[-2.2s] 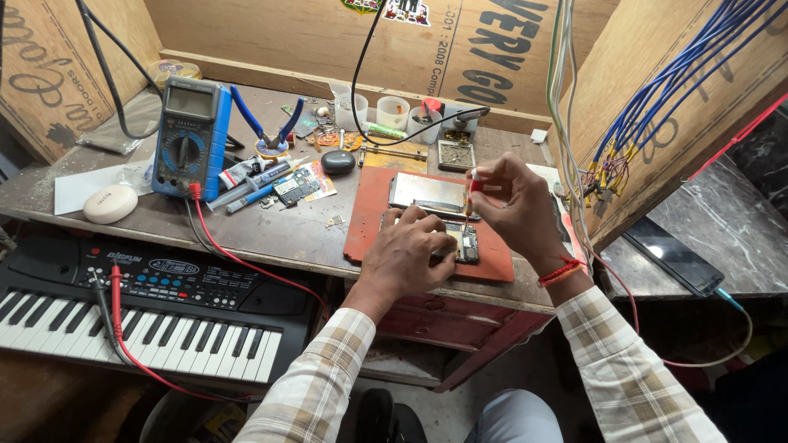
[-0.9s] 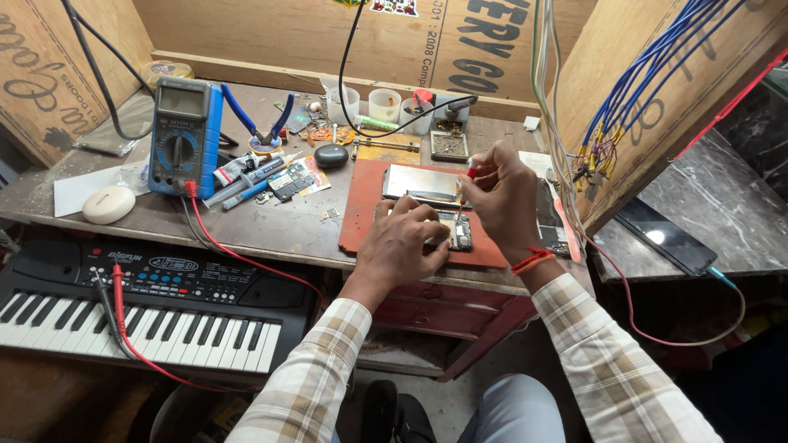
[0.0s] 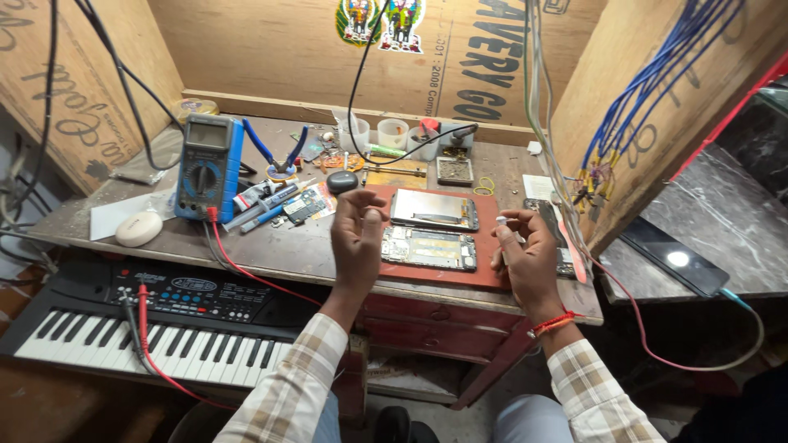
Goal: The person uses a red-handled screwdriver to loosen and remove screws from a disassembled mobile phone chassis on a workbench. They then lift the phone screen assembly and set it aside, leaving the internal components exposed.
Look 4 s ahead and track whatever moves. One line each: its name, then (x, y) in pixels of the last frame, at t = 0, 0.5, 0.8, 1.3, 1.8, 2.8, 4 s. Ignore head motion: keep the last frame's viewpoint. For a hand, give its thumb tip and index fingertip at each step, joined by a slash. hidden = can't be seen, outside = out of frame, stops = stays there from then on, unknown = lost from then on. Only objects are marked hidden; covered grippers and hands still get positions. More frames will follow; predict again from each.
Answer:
red-handled precision screwdriver: (502, 240) (503, 238) (506, 238) (511, 243) (514, 258) (508, 266) (508, 267)
left hand: (375, 214)/(378, 199) (361, 227)/(361, 224) (366, 235)/(365, 230) (370, 240)/(367, 236) (367, 239)/(366, 236) (372, 260)/(368, 260) (361, 269)/(358, 268)
right hand: (501, 227)/(503, 216) (499, 225)/(507, 211) (502, 227)/(510, 214) (507, 233)/(514, 220) (512, 244)/(514, 231) (507, 261)/(507, 250) (506, 258)/(507, 248)

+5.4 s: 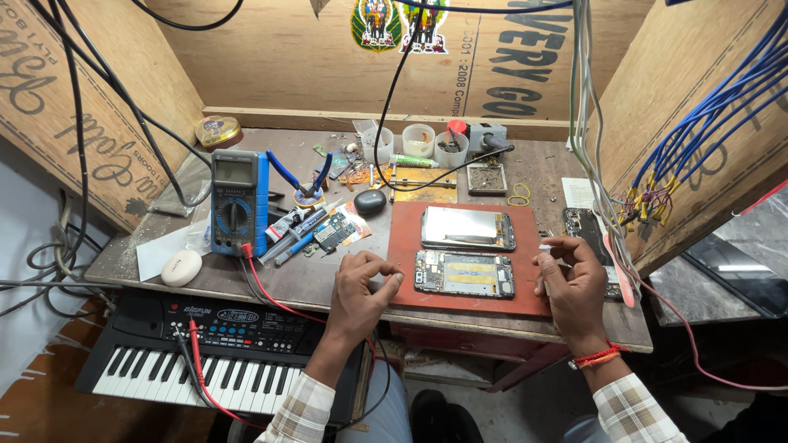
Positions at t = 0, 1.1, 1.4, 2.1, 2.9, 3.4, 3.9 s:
left hand: (400, 277)/(399, 274) (417, 293)/(413, 287) (413, 289)/(410, 284) (418, 298)/(411, 299) (410, 285)/(404, 284) (409, 282)/(401, 283) (397, 273)/(391, 276)

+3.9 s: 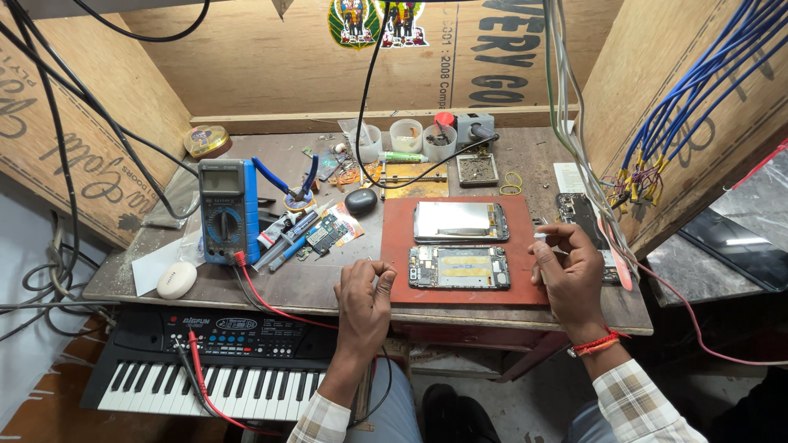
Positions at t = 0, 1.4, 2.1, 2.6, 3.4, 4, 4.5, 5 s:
left hand: (395, 270)/(390, 274) (396, 268)/(393, 273) (415, 284)/(408, 282) (406, 286)/(405, 284) (415, 292)/(412, 287) (407, 285)/(407, 282) (401, 286)/(400, 282) (410, 289)/(403, 292)

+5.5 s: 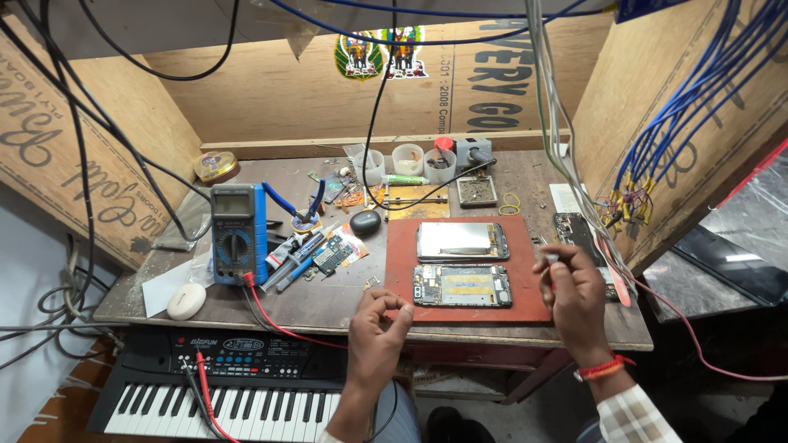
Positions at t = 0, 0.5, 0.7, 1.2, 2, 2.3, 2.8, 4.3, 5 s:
red-handled precision screwdriver: (550, 272) (455, 320) (455, 322) (447, 316) (445, 310) (441, 313) (463, 290) (447, 294) (447, 289)
left hand: (411, 309)/(410, 314) (418, 312)/(430, 316) (419, 312)/(430, 316) (421, 311)/(433, 315) (419, 305)/(431, 307) (419, 305)/(430, 310) (394, 284)/(392, 267) (424, 306)/(428, 281) (432, 301)/(437, 281)
right hand: (548, 265)/(539, 255) (437, 322)/(433, 310) (437, 323)/(434, 312) (435, 316)/(438, 310) (435, 313)/(437, 305) (431, 316)/(436, 305) (449, 288)/(453, 286) (439, 299)/(446, 290) (446, 293)/(445, 286)

